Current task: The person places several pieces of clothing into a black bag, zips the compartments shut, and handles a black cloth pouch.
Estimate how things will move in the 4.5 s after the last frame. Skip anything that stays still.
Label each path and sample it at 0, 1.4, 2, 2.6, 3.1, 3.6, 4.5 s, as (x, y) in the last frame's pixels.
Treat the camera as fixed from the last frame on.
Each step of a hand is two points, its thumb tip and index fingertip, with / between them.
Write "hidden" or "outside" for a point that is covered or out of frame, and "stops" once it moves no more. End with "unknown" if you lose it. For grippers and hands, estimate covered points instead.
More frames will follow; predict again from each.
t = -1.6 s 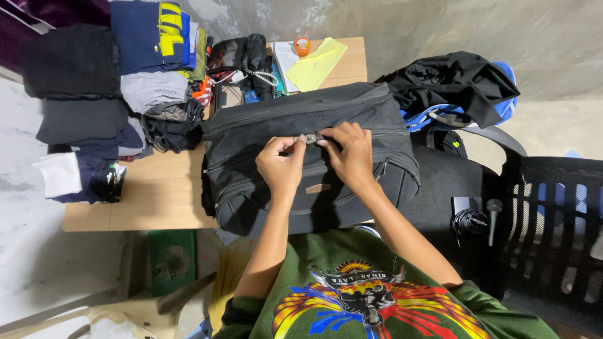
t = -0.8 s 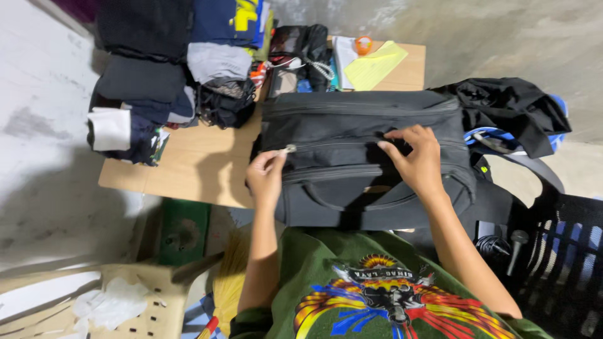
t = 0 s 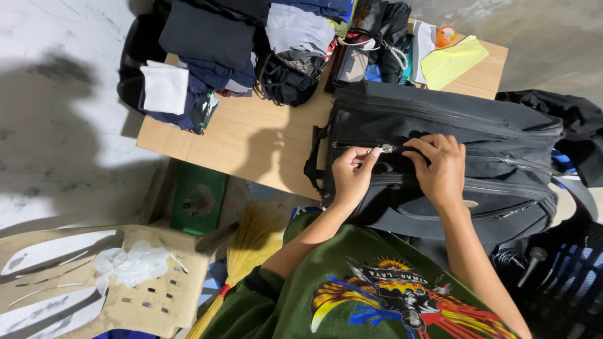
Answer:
black zippered travel bag: (438, 160) (439, 171) (438, 179) (433, 174) (459, 183) (491, 198) (411, 269)
left hand: (376, 151)/(375, 154) (306, 156)/(307, 158) (304, 137)/(308, 149) (323, 137)/(317, 141) (455, 139)/(445, 102) (487, 160)/(465, 146) (396, 251)/(370, 248)
right hand: (406, 152)/(408, 143) (585, 211)/(582, 205) (594, 193)/(568, 199) (559, 189)/(533, 192) outside/(596, 209) (502, 221)/(537, 212) (436, 299)/(465, 286)

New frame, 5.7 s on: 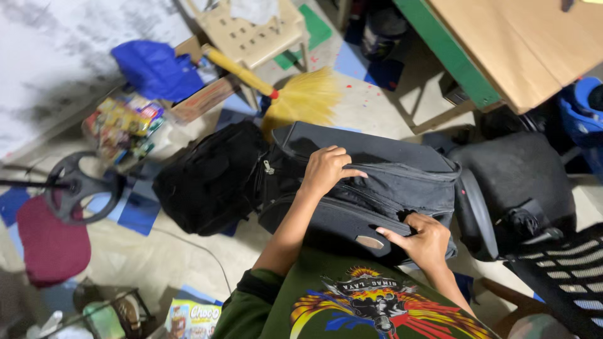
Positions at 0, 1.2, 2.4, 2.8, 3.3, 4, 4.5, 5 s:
black zippered travel bag: (363, 190) (279, 211) (266, 183) stops
left hand: (363, 176)/(341, 167) (241, 201)/(222, 210) (177, 152)/(174, 156) (218, 156)/(219, 160) (306, 148)/(302, 152) (434, 121)/(424, 125) (498, 70)/(493, 69) (512, 53)/(511, 50)
right hand: (382, 228)/(408, 228) (288, 230)/(309, 210) (304, 133)/(311, 130) (327, 148)/(331, 151) (402, 165)/(402, 168) (529, 164)/(525, 168) (597, 100)/(591, 103) outside/(599, 84)

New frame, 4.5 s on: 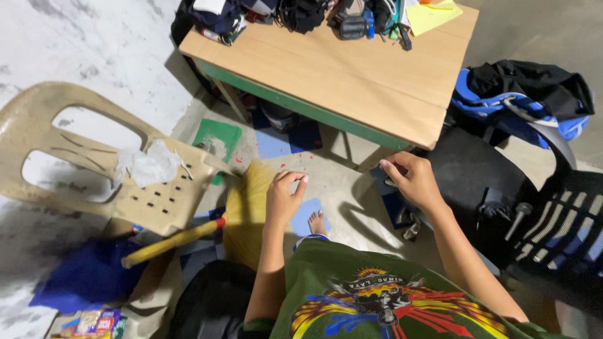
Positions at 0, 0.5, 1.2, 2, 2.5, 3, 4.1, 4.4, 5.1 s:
black cloth pouch: (529, 87) (529, 87) (529, 87) (529, 87) (585, 94) (600, 79) (399, 103) (398, 109) (378, 127)
left hand: (305, 179)/(303, 178) (305, 163)/(304, 160) (330, 138)/(328, 132) (464, 115)/(461, 91) (464, 132)/(446, 74) (460, 129)/(442, 73) (301, 132)/(316, 132) (279, 137)/(277, 138) (367, 98)/(365, 91)
right hand: (383, 164)/(385, 164) (378, 145)/(380, 148) (403, 133)/(404, 137) (539, 111)/(536, 116) (588, 138)/outside outside (355, 124)/(354, 82) (385, 129)/(388, 113) (410, 147)/(426, 148)

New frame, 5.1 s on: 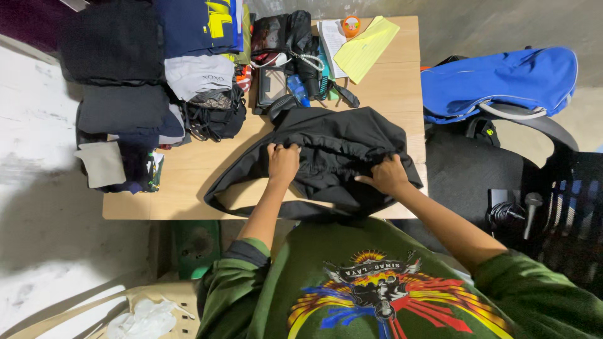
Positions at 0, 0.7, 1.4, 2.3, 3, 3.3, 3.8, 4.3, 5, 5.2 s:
black cloth pouch: (334, 160) (346, 171) (340, 185) (299, 197) (315, 196) (311, 209) (303, 218) (283, 224) (304, 222) (313, 204)
left hand: (301, 151)/(297, 145) (306, 155)/(315, 160) (309, 186)/(315, 188) (274, 205)/(285, 191) (297, 231)/(306, 228) (269, 225)/(277, 218) (272, 226)/(285, 223) (229, 236)/(245, 227) (287, 256)/(275, 232) (292, 245)/(277, 231)
right hand: (361, 182)/(379, 176) (375, 153)/(380, 144) (365, 161)/(354, 158) (319, 210)/(310, 209) (338, 185)/(324, 178) (338, 221)/(327, 222) (321, 204)/(319, 194) (319, 208)/(312, 194) (286, 184)/(287, 187) (287, 173)/(287, 178)

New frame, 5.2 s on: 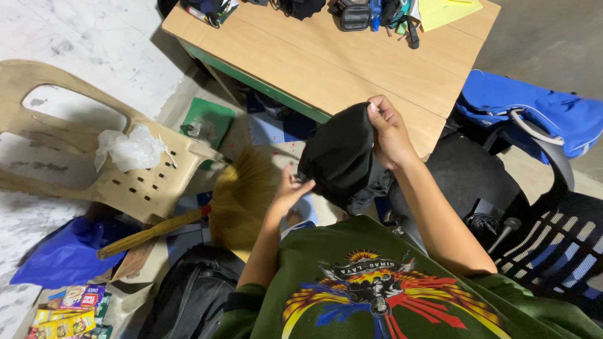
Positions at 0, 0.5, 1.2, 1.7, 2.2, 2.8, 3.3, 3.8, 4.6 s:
black cloth pouch: (344, 158) (342, 143) (323, 163) (326, 153) (347, 144) (326, 157) (314, 154) (317, 147) (280, 139)
left hand: (313, 185)/(300, 167) (300, 159)/(292, 145) (291, 148)/(299, 134) (266, 136)/(270, 134) (302, 157)/(316, 155) (285, 160)/(301, 154) (272, 158)/(286, 148) (249, 148)/(261, 142) (236, 128)/(238, 118)
right hand: (371, 105)/(367, 110) (381, 103)/(374, 107) (371, 145)/(375, 123) (357, 127)/(354, 133) (382, 114)/(368, 121) (337, 173)/(337, 159) (362, 143)/(363, 143) (404, 125)/(398, 120) (349, 171)/(346, 169)

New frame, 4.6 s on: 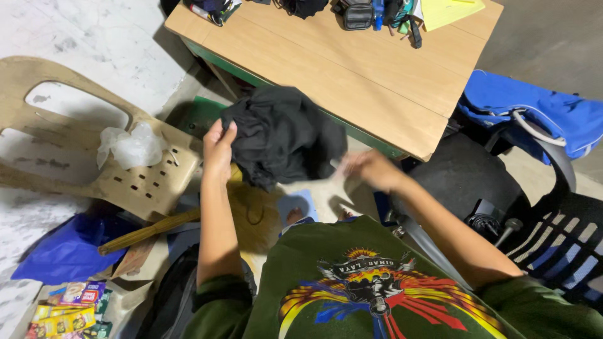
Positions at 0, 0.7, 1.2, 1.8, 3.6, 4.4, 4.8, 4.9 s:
black cloth pouch: (281, 137) (296, 135) (292, 116) (263, 117) (271, 160) (305, 162) (329, 153) (328, 152)
left hand: (236, 124)/(238, 114) (245, 112)/(249, 108) (237, 99)/(250, 91) (237, 112)/(248, 103) (244, 102)/(253, 98) (245, 105)/(241, 90) (317, 172)/(308, 140) (290, 180)/(284, 163)
right hand: (349, 170)/(346, 168) (394, 123)/(390, 112) (369, 100)/(409, 68) (335, 108)/(359, 77) (330, 218)/(330, 205) (353, 103)/(345, 115) (362, 106)/(344, 116) (363, 106)/(349, 113)

